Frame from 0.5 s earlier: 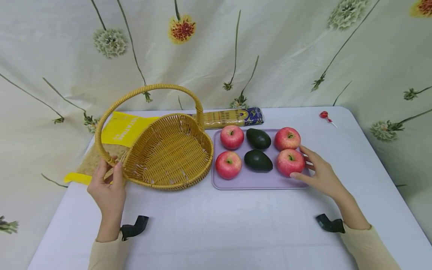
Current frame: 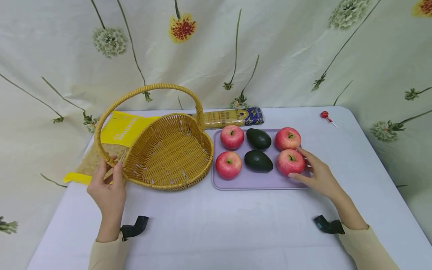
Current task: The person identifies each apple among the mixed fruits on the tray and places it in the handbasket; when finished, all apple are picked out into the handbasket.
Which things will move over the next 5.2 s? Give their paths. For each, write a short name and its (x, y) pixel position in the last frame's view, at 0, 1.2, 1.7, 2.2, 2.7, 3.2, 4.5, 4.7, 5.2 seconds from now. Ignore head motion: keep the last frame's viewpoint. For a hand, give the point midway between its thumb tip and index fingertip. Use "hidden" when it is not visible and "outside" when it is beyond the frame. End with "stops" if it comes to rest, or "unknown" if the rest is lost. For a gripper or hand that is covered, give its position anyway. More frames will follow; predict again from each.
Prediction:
red apple: (291, 163) (295, 160) (282, 145) (229, 135) (184, 140) (163, 135) (156, 148) stops
right hand: (284, 161) (287, 158) (275, 143) (221, 135) (176, 137) (155, 133) (148, 147) (148, 146) (151, 143)

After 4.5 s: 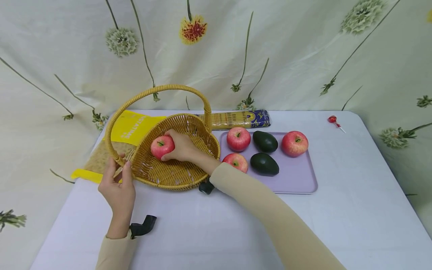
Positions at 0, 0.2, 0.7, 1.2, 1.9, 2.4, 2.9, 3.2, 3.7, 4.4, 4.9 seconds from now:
right hand: (155, 146) (155, 146) (158, 143) (176, 145) (249, 141) (280, 134) (301, 131) (300, 132) (296, 136) (289, 140) (288, 141)

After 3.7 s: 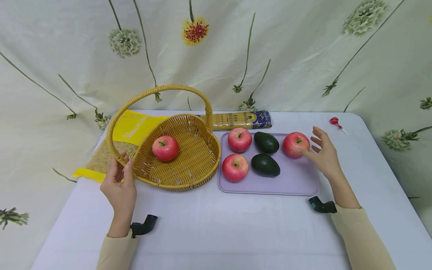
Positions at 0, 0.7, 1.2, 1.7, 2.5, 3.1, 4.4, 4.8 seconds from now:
red apple: (296, 146) (296, 146) (296, 145) (297, 144) (288, 140) (238, 148) (187, 138) (185, 136)
right hand: (297, 137) (290, 141) (289, 143) (291, 142) (281, 138) (231, 147) (179, 135) (177, 134)

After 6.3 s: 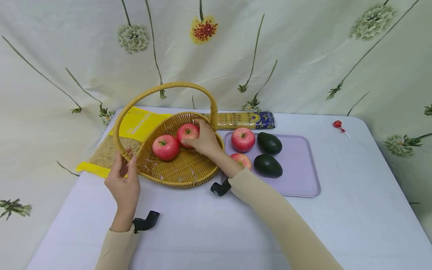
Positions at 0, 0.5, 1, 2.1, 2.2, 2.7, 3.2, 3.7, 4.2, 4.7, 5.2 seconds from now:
right hand: (181, 129) (191, 142) (218, 155) (236, 159) (235, 159) (232, 162) stops

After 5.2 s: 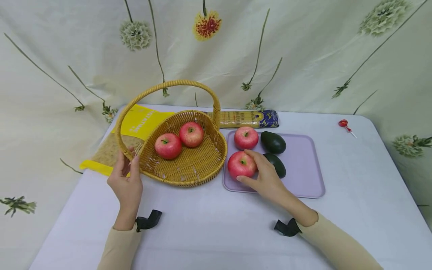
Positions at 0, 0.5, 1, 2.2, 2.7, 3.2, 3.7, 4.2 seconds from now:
red apple: (242, 166) (237, 151) (200, 151) (176, 167) stops
right hand: (232, 164) (226, 149) (190, 149) (167, 165) (167, 163) (174, 158) (198, 149) (223, 138)

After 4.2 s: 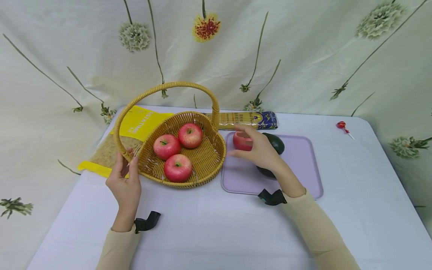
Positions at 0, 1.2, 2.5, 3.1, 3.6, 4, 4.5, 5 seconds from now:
red apple: (243, 141) (243, 141) (244, 139) (242, 137) (246, 135) (243, 137) (218, 140) (200, 148)
right hand: (222, 139) (237, 131) (234, 136) (234, 135) (238, 132) (236, 134) (211, 138) (192, 145)

